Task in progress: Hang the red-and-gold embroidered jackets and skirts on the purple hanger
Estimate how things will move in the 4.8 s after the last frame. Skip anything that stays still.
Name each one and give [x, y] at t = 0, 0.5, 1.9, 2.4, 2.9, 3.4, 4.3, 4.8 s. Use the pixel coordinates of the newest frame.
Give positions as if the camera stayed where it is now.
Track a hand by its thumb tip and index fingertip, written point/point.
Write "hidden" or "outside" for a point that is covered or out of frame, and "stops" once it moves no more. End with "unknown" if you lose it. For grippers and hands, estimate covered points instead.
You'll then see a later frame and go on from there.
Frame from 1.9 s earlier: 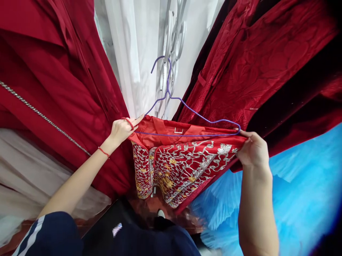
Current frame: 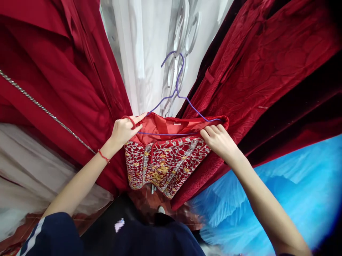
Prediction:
red embroidered skirt: [167, 155] [166, 157] [159, 153] [165, 150] [167, 153] [168, 151] [169, 149] [167, 156]
left hand: [141, 123]/[145, 113] [141, 122]/[144, 113] [123, 111]/[123, 106] [131, 151]/[138, 152] [144, 151]/[136, 148] [143, 147]/[142, 151] [142, 156]/[141, 160] [142, 161]/[141, 165]
right hand: [205, 135]/[202, 137] [189, 151]/[184, 134] [155, 113]/[149, 114] [152, 115]/[148, 116] [152, 117]/[147, 117] [152, 121]/[144, 120] [141, 152]/[139, 153] [144, 131]/[142, 132]

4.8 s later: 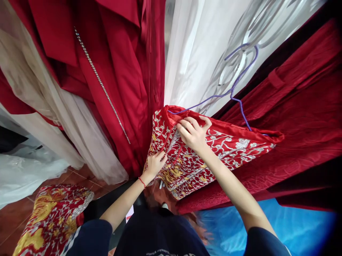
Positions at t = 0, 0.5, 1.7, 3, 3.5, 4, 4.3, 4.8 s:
left hand: [165, 155]/[164, 159] [166, 156]/[163, 157] [182, 113]/[183, 117] [181, 125]/[180, 126] [182, 121]/[179, 126] [183, 122]/[179, 123] [182, 125]/[178, 125] [188, 128]/[178, 129]
right hand: [179, 126]/[176, 126] [183, 126]/[180, 123] [182, 121]/[182, 123] [185, 124]/[184, 124] [178, 131]/[181, 128] [188, 153]/[197, 160] [214, 112]/[198, 118] [183, 141]/[186, 149]

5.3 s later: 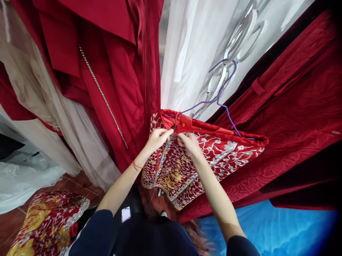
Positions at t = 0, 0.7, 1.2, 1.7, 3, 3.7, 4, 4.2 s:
left hand: [174, 129]/[167, 139] [174, 129]/[172, 133] [175, 115]/[172, 119] [173, 121]/[170, 123] [180, 138]/[176, 134] [173, 122]/[169, 129] [178, 126]/[172, 131] [178, 127]/[171, 131]
right hand: [174, 132]/[181, 140] [169, 135]/[171, 131] [194, 118]/[194, 123] [189, 127]/[187, 132] [182, 133]/[176, 129] [184, 126]/[181, 127] [180, 127]/[177, 125] [179, 127]/[175, 125]

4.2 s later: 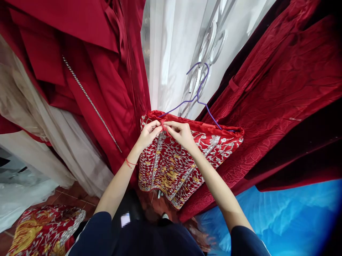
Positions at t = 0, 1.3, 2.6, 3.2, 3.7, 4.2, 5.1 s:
red embroidered skirt: [180, 159] [180, 157] [178, 151] [154, 174] stops
red-and-gold embroidered jacket: [45, 230] [45, 230] [45, 230] [45, 230] outside outside outside
smartphone: [125, 219] [125, 219] [125, 219] [125, 219] [125, 219] [122, 221] [117, 225]
left hand: [164, 126]/[159, 131] [152, 117]/[152, 120] [152, 111]/[155, 114] [131, 129]/[133, 122] outside outside outside
right hand: [165, 126]/[162, 124] [182, 120]/[181, 119] [205, 130]/[207, 125] [175, 132]/[175, 132] [119, 201]/[121, 203] unknown

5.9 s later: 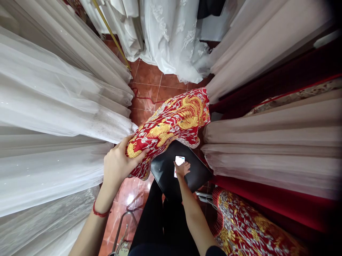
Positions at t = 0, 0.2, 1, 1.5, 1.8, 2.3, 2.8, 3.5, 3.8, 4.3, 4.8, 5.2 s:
red-and-gold embroidered jacket: [171, 127] [170, 128] [145, 135] hidden hidden hidden hidden hidden hidden hidden hidden hidden
left hand: [146, 149]/[135, 136] [146, 149]/[134, 137] [131, 131]/[134, 130] unknown
right hand: [175, 160]/[184, 162] [181, 158]/[185, 162] [164, 109]/[164, 111] unknown

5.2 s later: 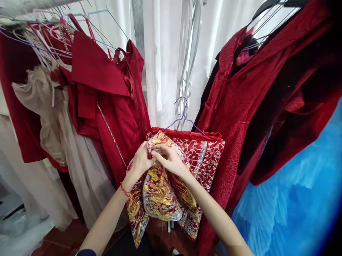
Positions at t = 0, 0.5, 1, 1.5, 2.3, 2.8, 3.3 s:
red embroidered skirt: [198, 164] [198, 164] [186, 171] [187, 163] [188, 165] [185, 170] [182, 167]
red-and-gold embroidered jacket: [159, 181] [115, 165] [136, 154] [145, 158] [141, 156] [135, 164] [152, 140]
left hand: [156, 153]/[153, 142] [125, 132]/[124, 124] [154, 121]/[152, 117] [173, 124]/[168, 127] [145, 126]/[144, 126] [136, 129]/[134, 131] [168, 114]/[164, 116]
right hand: [153, 151]/[153, 151] [182, 118]/[184, 120] [187, 114]/[187, 122] [183, 118]/[185, 122] [181, 113]/[189, 119] [180, 114]/[190, 118] [184, 111]/[185, 120]

